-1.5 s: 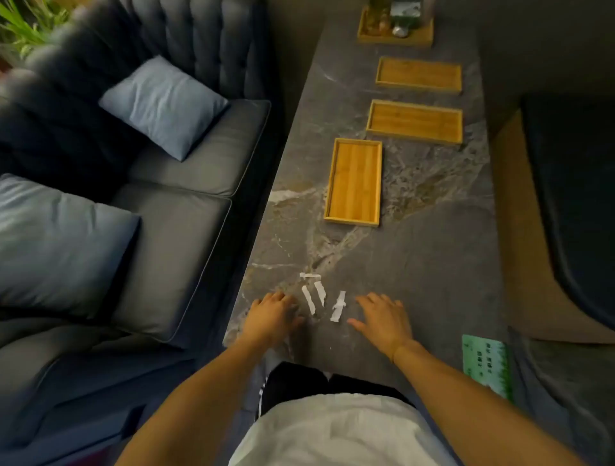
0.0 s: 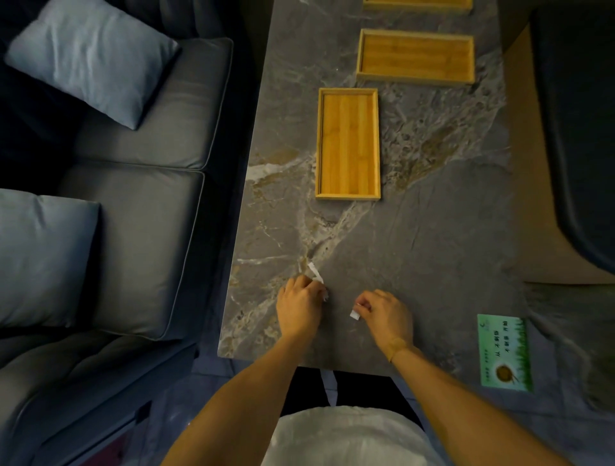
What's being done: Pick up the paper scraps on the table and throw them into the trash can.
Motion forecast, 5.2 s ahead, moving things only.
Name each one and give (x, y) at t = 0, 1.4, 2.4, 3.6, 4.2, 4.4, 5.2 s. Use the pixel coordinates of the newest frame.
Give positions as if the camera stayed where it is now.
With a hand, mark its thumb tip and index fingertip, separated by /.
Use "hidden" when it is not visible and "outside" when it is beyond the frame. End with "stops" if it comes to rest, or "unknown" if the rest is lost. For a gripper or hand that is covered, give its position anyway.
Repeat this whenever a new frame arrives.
bunch of white paper scraps: (316, 274) (351, 299) outside outside outside outside outside
white paper scrap: (355, 314) (394, 328) outside outside outside outside outside
left hand: (319, 297)/(322, 296) (355, 292)/(353, 301) outside outside outside outside outside
right hand: (357, 308)/(362, 310) (399, 325)/(403, 330) outside outside outside outside outside

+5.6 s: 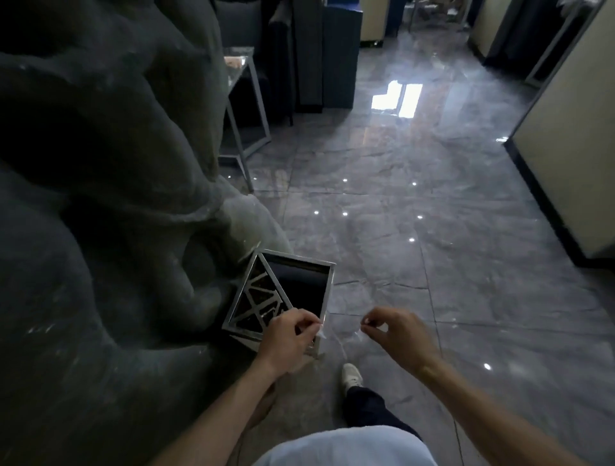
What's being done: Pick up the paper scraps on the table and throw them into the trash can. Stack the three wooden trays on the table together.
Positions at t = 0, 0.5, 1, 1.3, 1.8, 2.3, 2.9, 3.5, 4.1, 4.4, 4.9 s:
bunch of white paper scraps: (320, 332) (312, 301) (302, 300) (298, 298) hidden hidden hidden hidden hidden hidden hidden
white paper scrap: (363, 334) (340, 288) (318, 293) (307, 295) hidden hidden hidden hidden hidden hidden hidden
left hand: (317, 324)/(319, 321) (309, 296)/(311, 295) (300, 292)/(300, 292) (294, 289)/(295, 290) (293, 295)/(287, 285) (291, 287)/(275, 289) (247, 416)/(211, 425) outside unknown
right hand: (362, 324)/(363, 321) (339, 281)/(339, 281) (314, 283)/(316, 285) (304, 286)/(304, 287) (301, 292)/(305, 289) (307, 276)/(308, 270) (253, 345)/(241, 342) outside outside unknown

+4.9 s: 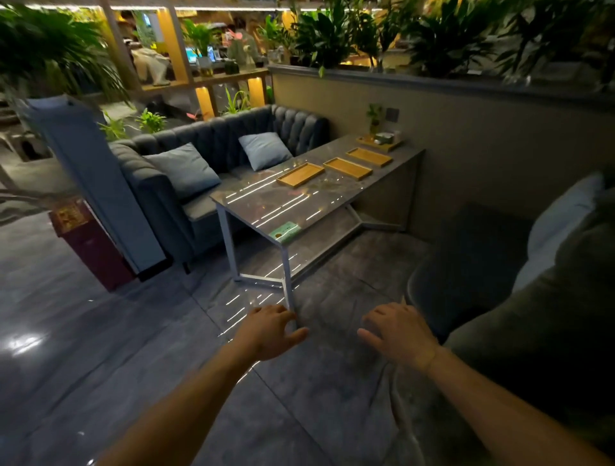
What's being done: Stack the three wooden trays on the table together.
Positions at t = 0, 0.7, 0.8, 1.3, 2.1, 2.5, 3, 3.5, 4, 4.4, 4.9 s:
rectangular wooden tray: (301, 174) (301, 174) (301, 174) (301, 174) (301, 174) (301, 174) (302, 172) (301, 176) (306, 183) (318, 184) (319, 185)
left hand: (307, 330)/(297, 319) (293, 234)/(290, 232) (293, 226)/(289, 226) (320, 201)/(315, 203) (324, 181)/(318, 184) (303, 174)/(298, 178) (291, 180)/(286, 173) (298, 186)/(287, 179) (324, 189)/(310, 188) (333, 191)/(319, 189) (333, 194)/(319, 184)
right hand: (358, 330)/(366, 321) (330, 235)/(335, 233) (328, 228)/(334, 227) (349, 201)/(354, 202) (351, 172)/(352, 174) (327, 167)/(330, 169) (305, 176)/(310, 169) (302, 178)/(307, 172) (323, 184)/(315, 174) (337, 184)/(326, 177) (338, 186)/(330, 181)

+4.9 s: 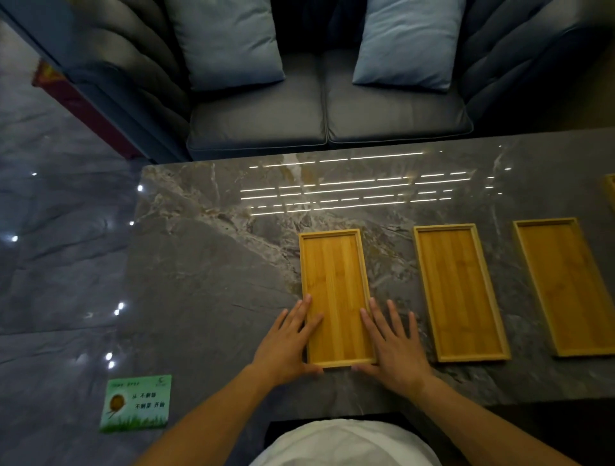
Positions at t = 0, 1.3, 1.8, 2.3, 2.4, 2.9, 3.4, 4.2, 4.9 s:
rectangular wooden tray: (460, 291) (458, 292) (458, 290) (394, 286) (376, 289) (337, 300) stops
left hand: (322, 370)/(322, 310) (442, 323)/(414, 276) (438, 311)/(426, 278) (369, 312)/(360, 277) (348, 315)/(340, 279) (310, 325)/(310, 289) (314, 309)/(309, 297) (312, 303)/(309, 294) (320, 299)/(306, 276)
right hand: (350, 366)/(365, 309) (477, 324)/(489, 271) (489, 306)/(492, 265) (429, 307)/(431, 263) (409, 311)/(411, 266) (368, 322)/(373, 280) (363, 302)/(368, 282) (364, 296)/(368, 279) (377, 298)/(383, 282)

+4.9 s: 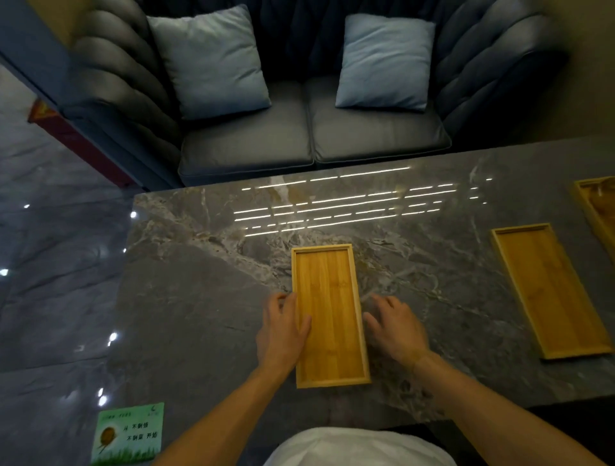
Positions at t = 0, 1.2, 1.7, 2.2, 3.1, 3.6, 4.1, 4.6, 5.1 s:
rectangular wooden tray: (550, 290) (542, 291) (539, 287) (481, 291) (331, 312) stops
left hand: (310, 315)/(295, 294) (535, 302)/(505, 281) (520, 293)/(506, 273) (466, 300)/(448, 273) (305, 322)/(300, 296) (299, 320)/(298, 295) (299, 320)/(298, 304) (299, 281)/(285, 265) (340, 239)/(322, 246)
right hand: (365, 312)/(371, 296) (587, 302)/(579, 275) (578, 301)/(575, 273) (523, 309)/(520, 270) (359, 318)/(356, 288) (356, 319)/(354, 293) (355, 319)/(353, 293) (338, 345)/(349, 285) (336, 396)/(313, 338)

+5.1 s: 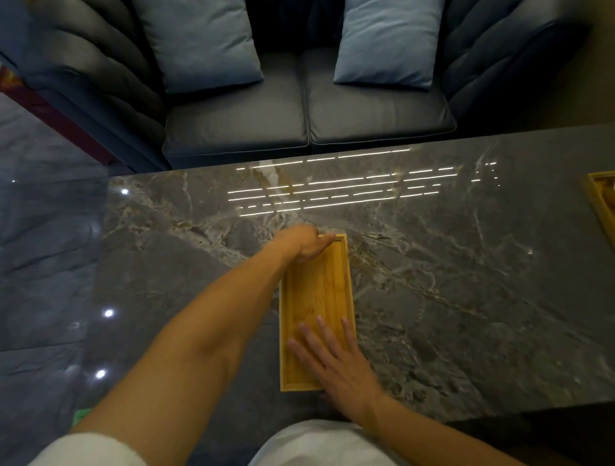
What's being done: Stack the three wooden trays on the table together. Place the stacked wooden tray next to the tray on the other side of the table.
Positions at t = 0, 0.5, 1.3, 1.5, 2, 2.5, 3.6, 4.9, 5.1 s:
rectangular wooden tray: (317, 310) (317, 311) (316, 313) (317, 315) (354, 316) (503, 353) outside outside outside
left hand: (333, 234)/(313, 240) (334, 236)/(310, 241) (307, 343)/(280, 305) (311, 353)/(280, 302) (350, 355)/(324, 298) (481, 382)/(468, 314) outside (572, 342)/outside (579, 338)/outside
right hand: (323, 401)/(301, 340) (322, 398)/(303, 335) (328, 356)/(356, 300) (329, 359)/(357, 297) (365, 360)/(404, 306) (492, 396)/(557, 367) outside (596, 387)/outside (604, 381)/outside

